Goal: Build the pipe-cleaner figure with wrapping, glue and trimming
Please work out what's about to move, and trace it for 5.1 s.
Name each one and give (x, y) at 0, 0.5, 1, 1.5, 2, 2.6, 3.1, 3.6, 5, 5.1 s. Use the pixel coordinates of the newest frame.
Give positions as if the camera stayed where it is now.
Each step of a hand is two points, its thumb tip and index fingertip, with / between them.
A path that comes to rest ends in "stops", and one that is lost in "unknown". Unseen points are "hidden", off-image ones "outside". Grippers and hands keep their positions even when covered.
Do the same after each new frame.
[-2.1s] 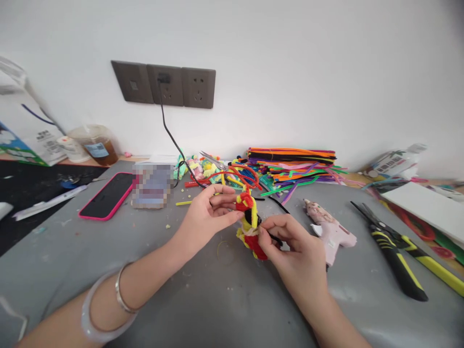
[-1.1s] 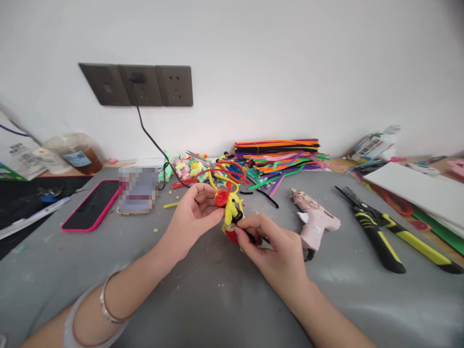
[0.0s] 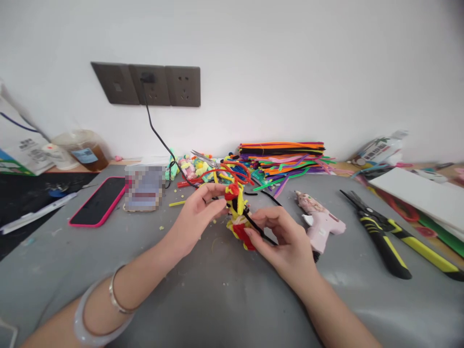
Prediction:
red, yellow and black pipe-cleaner figure: (238, 217) (242, 220) (244, 222) (247, 224) (242, 222) (239, 228) (240, 230) (241, 231) (244, 234) (245, 234)
left hand: (232, 199)/(227, 192) (239, 208)/(225, 191) (239, 207)/(232, 196) (242, 216)/(241, 197) (239, 208)/(231, 198) (240, 207)/(226, 201) (243, 211)/(233, 201) (241, 214)/(233, 201) (246, 216)/(233, 202) (247, 216)/(233, 203)
right hand: (249, 226)/(253, 223) (247, 231)/(246, 232) (255, 228)/(247, 231) (256, 229)/(250, 234) (249, 231)/(247, 231) (252, 218)/(246, 223) (251, 221)/(246, 225) (251, 224)/(247, 227) (259, 231)/(259, 234) (258, 231)/(258, 234)

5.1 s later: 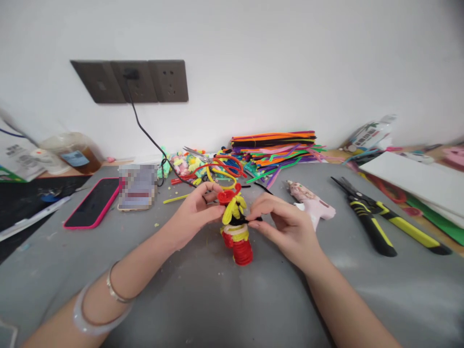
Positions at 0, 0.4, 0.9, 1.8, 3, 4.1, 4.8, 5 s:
red, yellow and black pipe-cleaner figure: (235, 225) (236, 224) (238, 224) (239, 222) (238, 226) (240, 223) (237, 218) (232, 215)
left hand: (235, 207)/(223, 196) (235, 207)/(221, 194) (234, 209)/(223, 195) (235, 208)/(221, 201) (237, 220)/(220, 208) (238, 225)/(231, 197) (235, 214)/(229, 191) (237, 219)/(227, 194)
right hand: (248, 221)/(248, 224) (248, 217)/(248, 223) (246, 216)/(249, 222) (250, 209)/(258, 211) (250, 213)/(261, 214) (249, 211)/(261, 218) (250, 215)/(255, 213) (246, 210)/(250, 212)

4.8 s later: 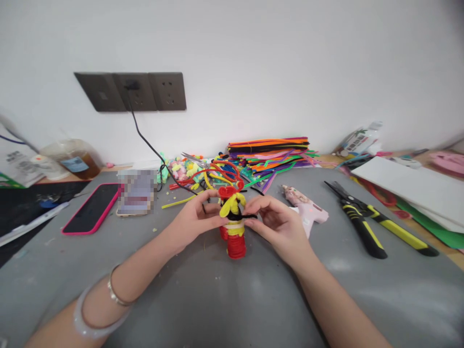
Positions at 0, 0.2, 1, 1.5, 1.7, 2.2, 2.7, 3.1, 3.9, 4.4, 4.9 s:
red, yellow and black pipe-cleaner figure: (233, 222) (229, 219) (228, 219) (227, 218) (225, 215) (225, 215) (227, 213) (228, 208) stops
left hand: (232, 219)/(226, 196) (233, 223)/(224, 199) (235, 223)/(222, 199) (231, 218)/(219, 199) (230, 217)/(216, 198) (231, 219)/(219, 201) (229, 216)/(215, 199) (225, 209)/(212, 186) (221, 209)/(221, 189) (223, 204)/(214, 195) (220, 206)/(212, 195)
right hand: (245, 219)/(250, 218) (242, 215)/(246, 217) (244, 212)/(243, 220) (247, 211)/(245, 209) (249, 205)/(251, 209) (237, 208)/(238, 208) (256, 196)/(254, 198) (247, 199)/(246, 201) (243, 200)/(247, 205) (239, 203)/(245, 208) (240, 205)/(244, 210)

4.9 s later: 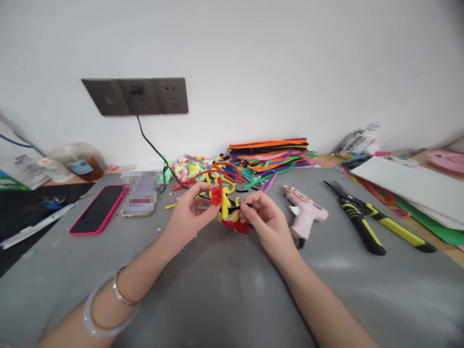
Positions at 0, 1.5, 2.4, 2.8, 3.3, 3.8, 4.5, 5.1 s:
red, yellow and black pipe-cleaner figure: (230, 208) (230, 207) (228, 209) (228, 211) (233, 223) (234, 228) (235, 219) (236, 219)
left hand: (223, 205)/(214, 194) (221, 201)/(220, 189) (222, 206)/(216, 194) (222, 203)/(218, 193) (225, 216)/(228, 200) (226, 220)/(230, 202) (227, 212)/(225, 199) (228, 211)/(224, 199)
right hand: (242, 204)/(246, 209) (243, 200)/(247, 206) (239, 204)/(243, 210) (240, 206)/(246, 212) (240, 211)/(245, 218) (238, 214)/(247, 218) (251, 209)/(251, 216) (245, 210)/(247, 215)

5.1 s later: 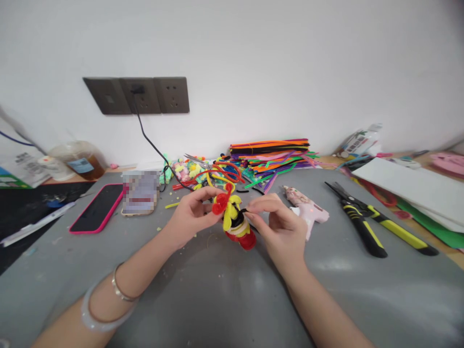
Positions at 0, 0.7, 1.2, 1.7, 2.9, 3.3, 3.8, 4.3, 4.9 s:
red, yellow and black pipe-cleaner figure: (236, 219) (236, 222) (237, 224) (240, 227) (240, 238) (238, 226) (233, 216) (226, 214) (229, 213)
left hand: (228, 212)/(225, 199) (226, 218)/(227, 201) (224, 223)/(225, 201) (227, 229)/(230, 205) (222, 228)/(226, 203) (222, 220)/(224, 200) (213, 202)/(215, 189) (205, 195)/(212, 185) (223, 200)/(219, 194)
right hand: (245, 210)/(247, 216) (247, 211)/(241, 213) (257, 221)/(258, 220) (252, 213)/(251, 219) (261, 226)/(246, 218) (250, 217)/(252, 221) (273, 206)/(263, 209) (260, 221)/(232, 209) (234, 217)/(234, 219)

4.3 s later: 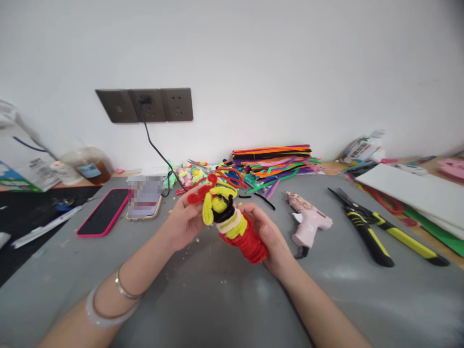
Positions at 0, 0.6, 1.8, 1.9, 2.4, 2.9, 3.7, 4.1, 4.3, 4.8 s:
red, yellow and black pipe-cleaner figure: (229, 219) (232, 219) (232, 214) (232, 213) (231, 211) (248, 202) (246, 206) (243, 211) (243, 214) (225, 204)
left hand: (209, 201)/(215, 191) (226, 206)/(222, 199) (227, 210)/(219, 199) (227, 209)/(219, 199) (219, 201)/(212, 189) (219, 196)/(220, 193) (217, 210)/(212, 216) (228, 213)/(226, 205) (238, 220)/(238, 212) (228, 206)/(228, 206)
right hand: (262, 227)/(234, 215) (237, 223)/(237, 224) (242, 218)/(236, 223) (242, 218)/(238, 222) (241, 216)/(234, 208) (247, 211)/(252, 206) (241, 213)/(252, 208) (233, 223)/(247, 207) (229, 225)/(245, 208) (233, 223)/(236, 214)

